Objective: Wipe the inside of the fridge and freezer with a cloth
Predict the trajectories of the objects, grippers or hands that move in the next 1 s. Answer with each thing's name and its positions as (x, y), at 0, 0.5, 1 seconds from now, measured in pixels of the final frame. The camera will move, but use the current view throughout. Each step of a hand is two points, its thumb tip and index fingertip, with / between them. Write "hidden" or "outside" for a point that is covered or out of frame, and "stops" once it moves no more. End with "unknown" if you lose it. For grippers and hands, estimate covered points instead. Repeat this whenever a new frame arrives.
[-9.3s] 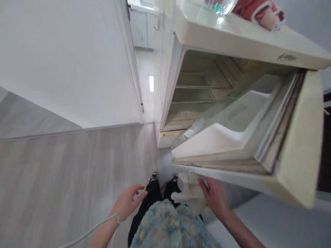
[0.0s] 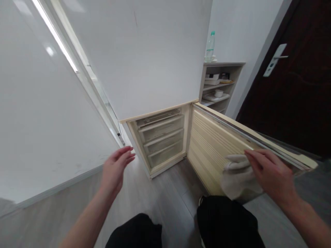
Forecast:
off-white cleaning cloth: (239, 179) (209, 179) (195, 186)
left hand: (128, 151)/(127, 149) (152, 140)/(151, 139) (160, 151)/(161, 149)
right hand: (248, 155)/(244, 151) (216, 165)/(218, 168) (202, 189)/(200, 187)

